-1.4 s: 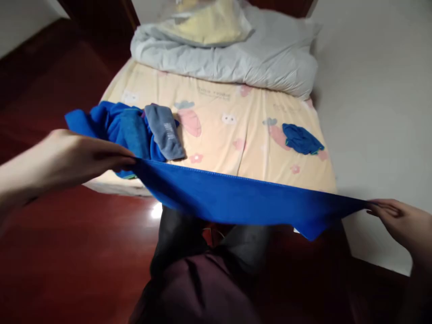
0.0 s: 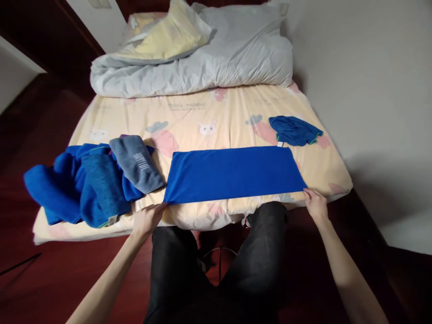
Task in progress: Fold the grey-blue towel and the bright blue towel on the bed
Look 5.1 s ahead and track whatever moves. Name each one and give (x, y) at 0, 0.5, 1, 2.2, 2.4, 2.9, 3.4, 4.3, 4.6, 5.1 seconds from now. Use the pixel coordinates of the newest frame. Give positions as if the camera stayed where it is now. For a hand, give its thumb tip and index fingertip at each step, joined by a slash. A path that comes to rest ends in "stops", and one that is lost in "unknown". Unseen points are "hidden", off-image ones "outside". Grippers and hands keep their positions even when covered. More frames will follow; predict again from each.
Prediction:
left hand: (164, 205)/(166, 201) (199, 174)/(198, 159) (204, 187)/(201, 175) (188, 189)/(180, 177) (187, 189)/(180, 177) (186, 189)/(181, 176) (185, 187)/(179, 177) (246, 172)/(246, 161) (225, 167)/(226, 157) (187, 166)/(187, 157)
right hand: (305, 191)/(301, 189) (236, 175)/(236, 162) (205, 185)/(206, 175) (279, 177)/(279, 167) (276, 179)/(275, 168) (268, 175)/(269, 161) (278, 171)/(284, 163) (219, 187)/(223, 176) (220, 184)/(225, 173) (220, 183)/(225, 173)

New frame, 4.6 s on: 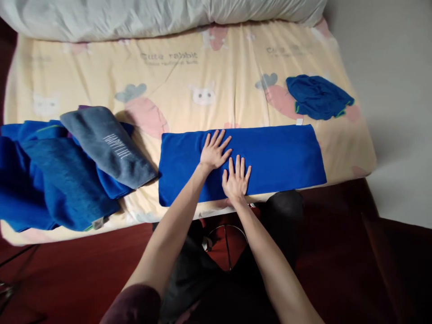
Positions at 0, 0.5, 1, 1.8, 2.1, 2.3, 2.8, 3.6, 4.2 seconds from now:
left hand: (231, 150)/(231, 136) (183, 150)/(180, 137) (170, 148)/(165, 136) (189, 150)/(182, 136) (188, 150)/(181, 137) (188, 150)/(180, 136) (189, 150)/(180, 136) (183, 195)/(174, 177) (173, 243)/(163, 230)
right hand: (225, 171)/(230, 158) (225, 171)/(230, 157) (226, 170)/(231, 157) (226, 172)/(230, 159) (213, 162)/(213, 148) (229, 152)/(224, 139) (284, 133)/(283, 122) (324, 173)/(325, 163) (263, 261)/(255, 249)

